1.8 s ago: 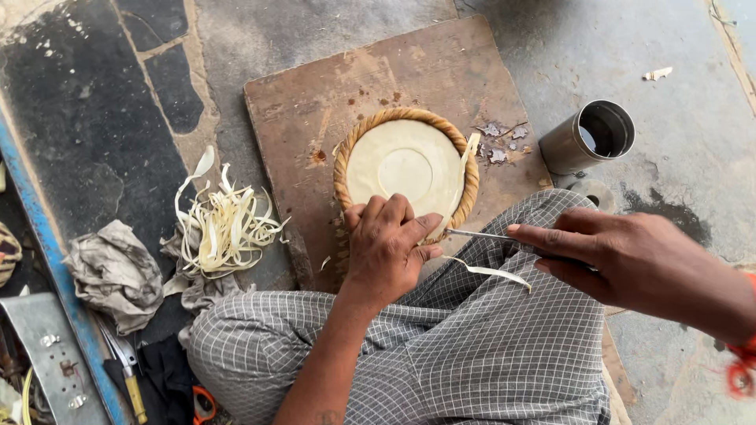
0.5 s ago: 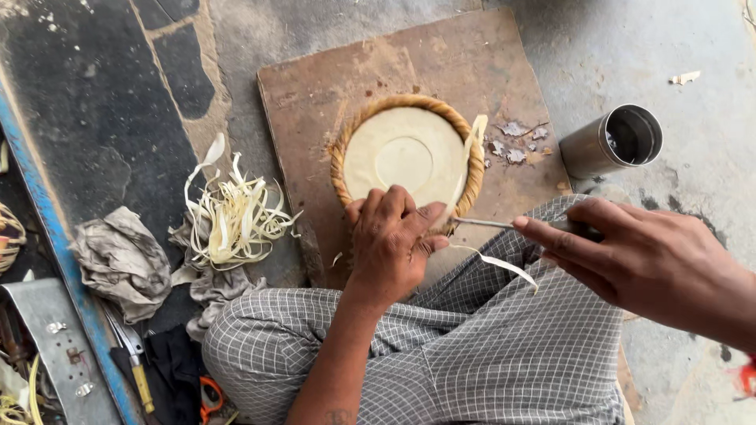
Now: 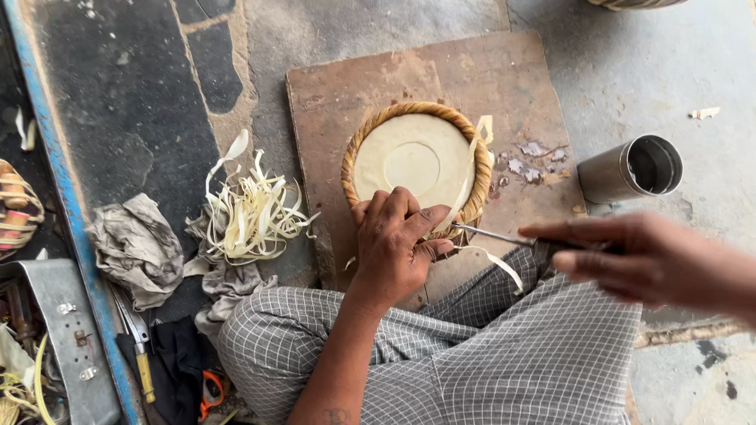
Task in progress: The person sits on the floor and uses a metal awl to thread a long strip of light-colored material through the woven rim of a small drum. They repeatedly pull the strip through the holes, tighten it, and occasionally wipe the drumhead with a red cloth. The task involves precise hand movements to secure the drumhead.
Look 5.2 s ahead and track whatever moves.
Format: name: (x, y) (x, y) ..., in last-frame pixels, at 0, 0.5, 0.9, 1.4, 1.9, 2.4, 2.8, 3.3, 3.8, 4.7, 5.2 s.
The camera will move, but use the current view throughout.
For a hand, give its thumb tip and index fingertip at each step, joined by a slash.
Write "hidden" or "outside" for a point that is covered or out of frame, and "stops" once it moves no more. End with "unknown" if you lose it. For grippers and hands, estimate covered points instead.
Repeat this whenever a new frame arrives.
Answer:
small drum with cream head and braided rim: (415, 169) (421, 173) (463, 199) (456, 202) (450, 192) (460, 184) (448, 182) (451, 197) (478, 204) stops
metal awl with dark wooden handle: (537, 246) (533, 279) (555, 312) (542, 315) (521, 307) (492, 296) (515, 314) (518, 345) outside stops
long pale lacing strip: (455, 224) (449, 234) (439, 248) (426, 239) (422, 231) (434, 222) (424, 218) (430, 240) (540, 319) (485, 285) (540, 276)
left hand: (458, 243)/(449, 211) (454, 226)/(441, 212) (436, 183)/(420, 136) (412, 186)/(396, 151) (402, 177)/(389, 145) (409, 175)/(389, 141) (397, 168)/(379, 137) (404, 186)/(407, 165) (550, 317)/(572, 297) (521, 317)/(511, 308) (533, 321)/(517, 314)
right hand: (554, 269)/(528, 235) (550, 298)/(534, 239) (579, 339)/(558, 283) (574, 351)/(558, 312) (544, 344)/(541, 304) (479, 316)/(493, 280) (475, 302)/(485, 264) (458, 309)/(480, 270) (547, 294)/(522, 297) (528, 322)/(529, 282) (527, 320)/(544, 271)

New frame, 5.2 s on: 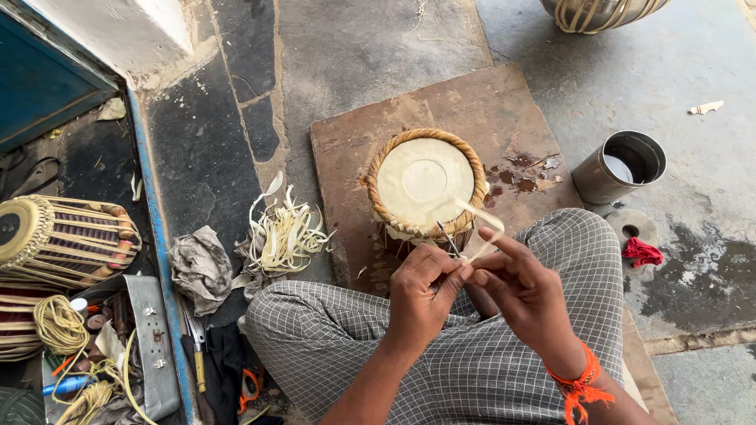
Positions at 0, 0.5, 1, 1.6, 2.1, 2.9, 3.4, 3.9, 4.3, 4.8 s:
small drum with cream head and braided rim: (425, 185) (425, 185) (420, 188) (420, 164) (404, 169) (439, 179) (436, 181) (435, 185) (428, 178) (435, 184)
metal awl with dark wooden handle: (465, 272) (465, 275) (463, 275) (465, 250) (486, 323) (510, 408) stops
long pale lacing strip: (478, 236) (414, 214) (421, 213) (426, 184) (437, 215) (443, 221) (450, 238) (443, 236) (452, 243) (443, 248)
left hand: (472, 270)/(464, 269) (428, 229)/(419, 232) (437, 228)/(426, 234) (437, 197)/(428, 196) (420, 204)/(412, 194) (461, 219)/(449, 217) (452, 235)/(446, 230) (451, 243)/(451, 222) (447, 239)/(441, 231) (444, 247)/(451, 224)
right hand: (479, 277)/(484, 233) (478, 280)/(478, 251) (472, 283)/(466, 260) (459, 248)/(438, 248) (505, 389)/(489, 375) (456, 245)/(461, 250) (451, 265)/(455, 256) (445, 257)/(451, 250) (467, 275)/(470, 266) (459, 248)/(452, 252)

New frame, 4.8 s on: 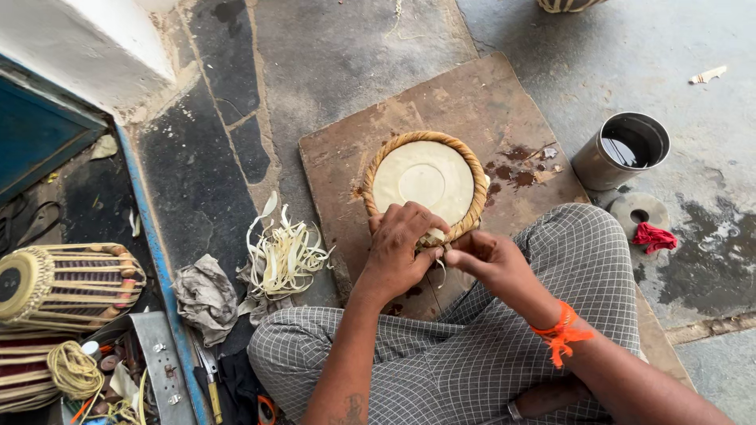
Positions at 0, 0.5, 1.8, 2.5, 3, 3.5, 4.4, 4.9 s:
small drum with cream head and braided rim: (424, 189) (422, 188) (420, 196) (418, 203) (437, 189) (423, 203) (399, 202) (387, 200)
metal awl with dark wooden handle: (520, 408) (520, 408) hidden hidden (578, 378) (685, 153) (603, 203) (410, 195)
long pale lacing strip: (439, 254) (448, 275) hidden (449, 283) (475, 274) (468, 276) (457, 293) (457, 293)
left hand: (440, 254)/(444, 229) (442, 253)/(439, 230) (463, 248)/(461, 242) (434, 265)/(425, 257) (425, 242)/(415, 228) (440, 268)/(436, 272) (400, 238)/(399, 220) (390, 258)/(397, 239)
right hand: (456, 252)/(452, 254) (464, 273)/(469, 256) (428, 219)/(436, 209) (593, 342)/(593, 326) (626, 399)/(615, 373) (701, 172)/(731, 152) (543, 175)/(551, 169) (461, 150)/(457, 163)

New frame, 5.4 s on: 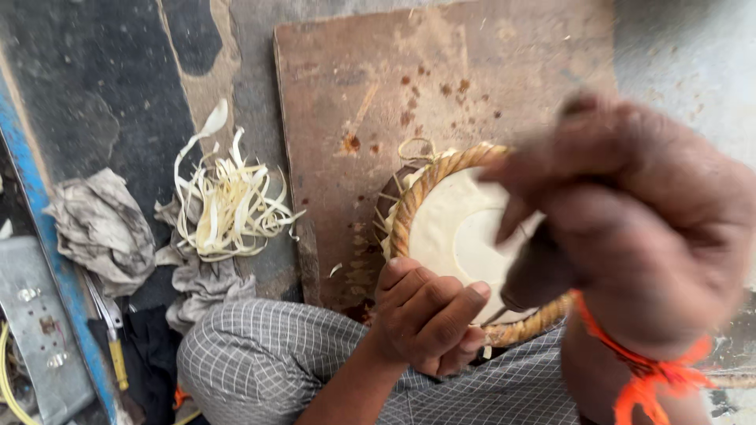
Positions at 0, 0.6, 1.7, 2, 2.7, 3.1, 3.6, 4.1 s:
small drum with cream head and braided rim: (472, 242) (474, 220) (474, 240) (472, 242) (537, 246) (562, 243) (509, 218) (507, 234)
metal awl with dark wooden handle: (517, 295) hidden (529, 290) (531, 289) (581, 290) (563, 300) hidden hidden
left hand: (477, 329)/(482, 284) (470, 322)/(473, 287) (474, 314)/(473, 277) (468, 312)/(467, 274) (478, 300)/(474, 265) (482, 285)/(474, 254) (512, 131)/(500, 91) (545, 152)/(512, 134)
right hand: (572, 213)/(542, 229) (503, 167)/(494, 193) (544, 183)/(539, 232) (536, 176)/(523, 219) (541, 175)/(536, 214) (517, 195)/(502, 237) (618, 244)/(605, 251) (624, 382)/(590, 378)

